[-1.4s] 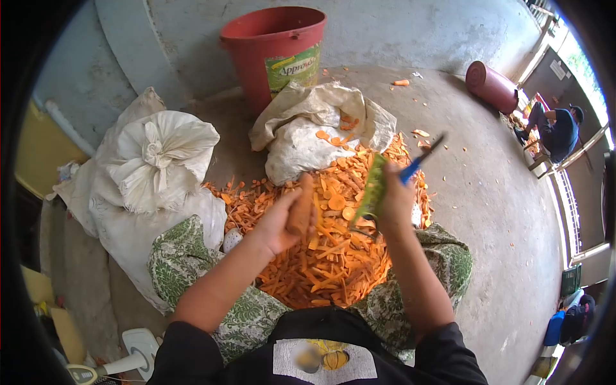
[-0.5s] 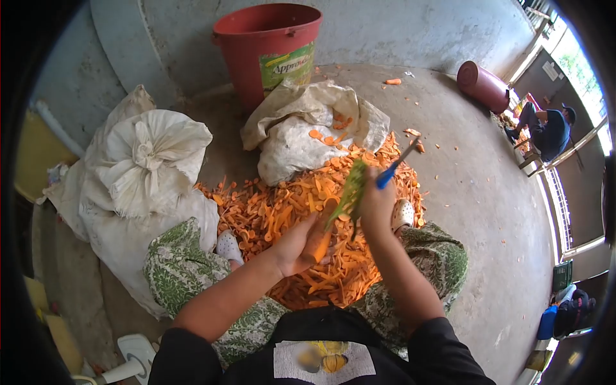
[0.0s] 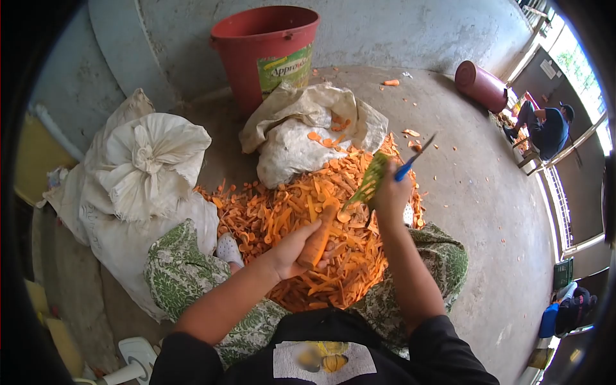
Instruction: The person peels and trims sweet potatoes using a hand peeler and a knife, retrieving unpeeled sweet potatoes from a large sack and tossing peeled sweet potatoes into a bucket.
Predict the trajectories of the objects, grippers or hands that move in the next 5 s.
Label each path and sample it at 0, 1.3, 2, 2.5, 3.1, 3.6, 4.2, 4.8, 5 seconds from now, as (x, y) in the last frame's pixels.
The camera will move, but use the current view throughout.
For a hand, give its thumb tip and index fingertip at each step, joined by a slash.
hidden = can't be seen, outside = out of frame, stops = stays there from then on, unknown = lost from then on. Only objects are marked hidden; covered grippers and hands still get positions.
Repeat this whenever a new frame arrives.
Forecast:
green hand peeler: (370, 183) (328, 222) (353, 188) (321, 222) (317, 219) (314, 226) (317, 224) (352, 256) (350, 259)
blue-handled knife: (412, 161) (357, 198) (386, 173) (349, 198) (345, 197) (341, 201) (344, 201) (340, 222) (335, 228)
orange sweet potato: (318, 239) (323, 252) (326, 248) (315, 253) (311, 252) (310, 255) (309, 255) (309, 228) (308, 233)
left hand: (316, 221)/(333, 233) (319, 221)/(334, 236) (323, 227)/(334, 244) (317, 222)/(329, 236) (311, 227)/(323, 238) (314, 223)/(326, 238) (304, 224)/(321, 235) (320, 237)/(310, 232) (318, 237)/(309, 231)
right hand: (392, 161)/(379, 171) (346, 186)/(347, 199) (374, 167)/(370, 169) (338, 190)/(340, 198) (333, 194)/(337, 191) (329, 194)/(333, 197) (329, 192)/(329, 198) (346, 234)/(350, 232) (342, 238)/(346, 236)

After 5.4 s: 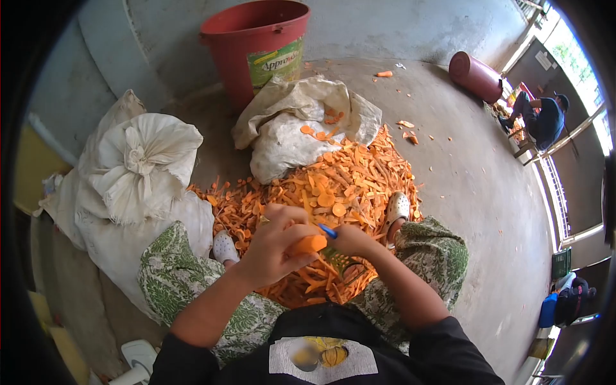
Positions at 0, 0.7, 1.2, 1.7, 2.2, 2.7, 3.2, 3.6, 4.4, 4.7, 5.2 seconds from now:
green hand peeler: (340, 262) (326, 249) (325, 256) (337, 251) (364, 233) (368, 236) (355, 230) (345, 226) (343, 225) (347, 220) (348, 181)
blue-handled knife: (324, 229) (312, 218) (314, 224) (328, 222) (353, 195) (357, 197) (345, 198) (338, 193) (335, 200) (340, 198) (371, 152)
orange sweet potato: (306, 244) (293, 224) (294, 225) (295, 219) (256, 72) hidden hidden hidden hidden hidden hidden
large knotted white sack: (129, 200) (129, 200) (129, 200) (129, 200) (129, 200) (121, 193) (123, 188) (122, 181) (128, 184) (137, 188) (133, 185)
left hand: (320, 253)/(318, 235) (300, 234)/(293, 218) (308, 232)/(304, 223) (310, 229)/(299, 221) (246, 83)/(252, 55) (154, 158)/(151, 159) (130, 181)/(133, 161) (139, 127)/(139, 108) (148, 147)/(150, 144) (148, 145)/(152, 143) (141, 147)/(145, 146)
right hand: (330, 241)/(336, 245) (325, 230)/(325, 224) (324, 235)/(328, 233) (335, 232)/(341, 237) (364, 211)/(368, 214) (367, 213)/(371, 215) (352, 209)/(358, 212) (339, 205)/(348, 208) (337, 206)/(346, 209) (345, 205)/(350, 205) (351, 159)/(343, 167)

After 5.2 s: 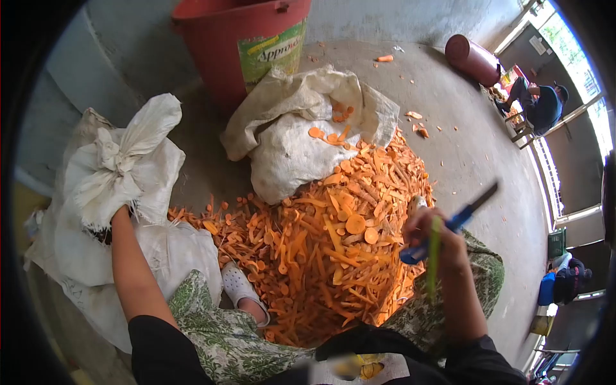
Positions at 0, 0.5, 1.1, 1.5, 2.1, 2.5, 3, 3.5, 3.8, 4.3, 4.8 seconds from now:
green hand peeler: (434, 252) (503, 340) hidden (432, 341) (463, 308) (521, 272) (405, 296) (423, 237) (414, 294) (408, 257) (396, 303)
blue-handled knife: (464, 215) (516, 311) outside (443, 325) (478, 305) (557, 249) (438, 255) (446, 212) (449, 261) (435, 230) (420, 263)
orange sweet potato: hidden (113, 239) (188, 296) (196, 297) (229, 321) (390, 317) (394, 327) (404, 327) (386, 325) (392, 328) (386, 326)
large knotted white sack: (116, 226) (110, 248) stops
left hand: (115, 178)/(120, 175) (108, 230)/(117, 233) (178, 310)/(196, 297) (194, 307)/(199, 291) (213, 313)/(235, 308) (390, 298)/(403, 300) (390, 298)/(409, 302) (400, 313)/(408, 318) (389, 295)/(403, 302) (393, 304)/(405, 315) (388, 298)/(398, 302)

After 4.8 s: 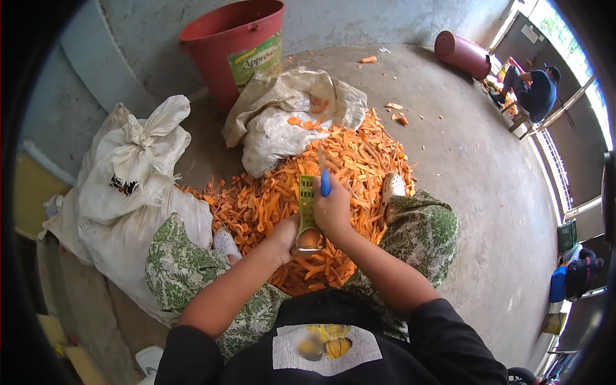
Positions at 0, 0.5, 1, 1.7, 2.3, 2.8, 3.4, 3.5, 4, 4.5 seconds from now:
green hand peeler: (308, 210) (313, 202) (352, 167) (347, 167) (307, 198) (300, 212) (324, 186) (306, 206) (339, 172) (337, 172)
blue-handled knife: (324, 175) (342, 171) (374, 151) (371, 152) (329, 174) (324, 191) (362, 155) (335, 181) (375, 150) (362, 154)
orange sweet potato: (309, 240) (301, 238) (315, 242) (314, 242) (305, 238) (302, 241) (303, 224) (303, 237) (308, 231) (315, 240)
left hand: (306, 210)/(318, 218) (306, 208)/(323, 216) (310, 221)/(326, 238) (307, 220)/(323, 231) (299, 211)/(317, 219) (291, 203)/(313, 209) (294, 202)/(314, 213) (294, 202)/(315, 211) (300, 208)/(320, 218) (311, 222)/(325, 236)
right hand: (317, 180)/(320, 185) (325, 172)/(325, 184) (369, 153)/(363, 158) (358, 152)/(356, 160) (320, 174)/(323, 178) (311, 188)/(313, 185) (340, 161)/(335, 172) (322, 176)/(320, 185) (358, 151)/(348, 157) (351, 156)/(349, 160)

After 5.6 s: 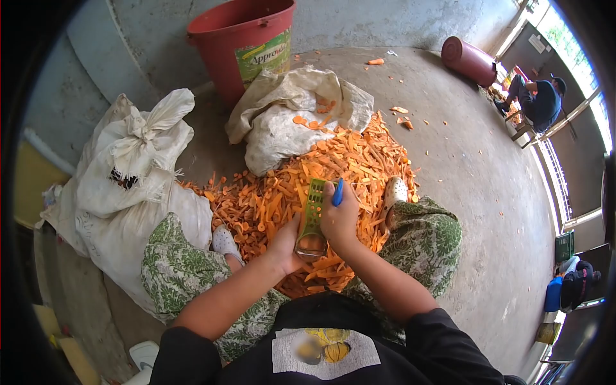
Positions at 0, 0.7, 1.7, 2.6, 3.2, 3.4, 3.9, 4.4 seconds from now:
green hand peeler: (312, 216) (352, 176) (316, 203) (334, 219) (332, 227) (308, 240) (319, 233) (314, 238)
blue-handled knife: (339, 191) (372, 157) (336, 179) (318, 187) (327, 199) (324, 196) (312, 186) (304, 199)
orange sweet potato: (311, 244) (330, 252) (312, 245) (289, 201) (306, 240) (292, 206) (295, 209) (288, 198)
left hand: (299, 211)/(321, 215) (314, 231)/(332, 242) (302, 218)/(323, 228) (300, 215)/(293, 201) (325, 247)/(316, 224) (302, 204)/(297, 195) (302, 228)/(295, 205) (293, 206)/(286, 190)
right hand: (326, 187)/(328, 190) (366, 165)/(368, 168) (334, 185)/(337, 184) (329, 192)/(333, 190) (330, 210)/(335, 215) (300, 221)/(302, 223) (315, 200)/(318, 203) (313, 217)/(316, 218)

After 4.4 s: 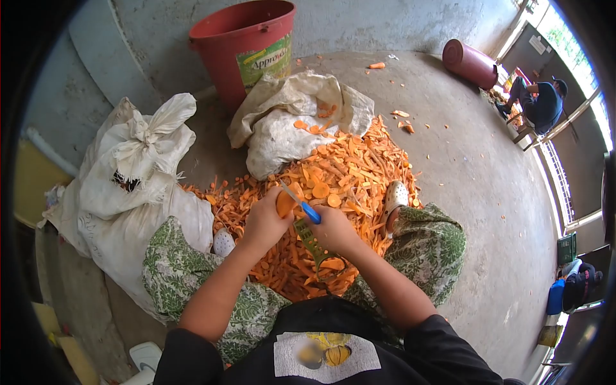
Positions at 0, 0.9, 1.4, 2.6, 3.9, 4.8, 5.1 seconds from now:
green hand peeler: (312, 243) (316, 237) (346, 201) (428, 176) (424, 178) (422, 192) (419, 191)
blue-handled knife: (302, 204) (318, 210) (365, 176) (454, 162) (451, 158) (443, 169) (441, 168)
orange sweet potato: (286, 202) (283, 201) outside hidden hidden hidden hidden
large knotted white sack: (128, 199) (128, 199) (128, 199) (121, 192) (106, 197) (111, 197) (115, 200)
left hand: (291, 211)/(284, 194) (286, 207)/(276, 193) (195, 6)/outside (164, 137)/(153, 130) (65, 148)/(71, 144) (159, 133)/(151, 125) (155, 149)/(152, 139)
right hand: (311, 221)/(314, 223) (316, 216)/(323, 223) (355, 177)/(356, 190) (437, 162)/(431, 166) (432, 161)/(427, 166) (428, 175)/(425, 181) (426, 174)/(423, 179)

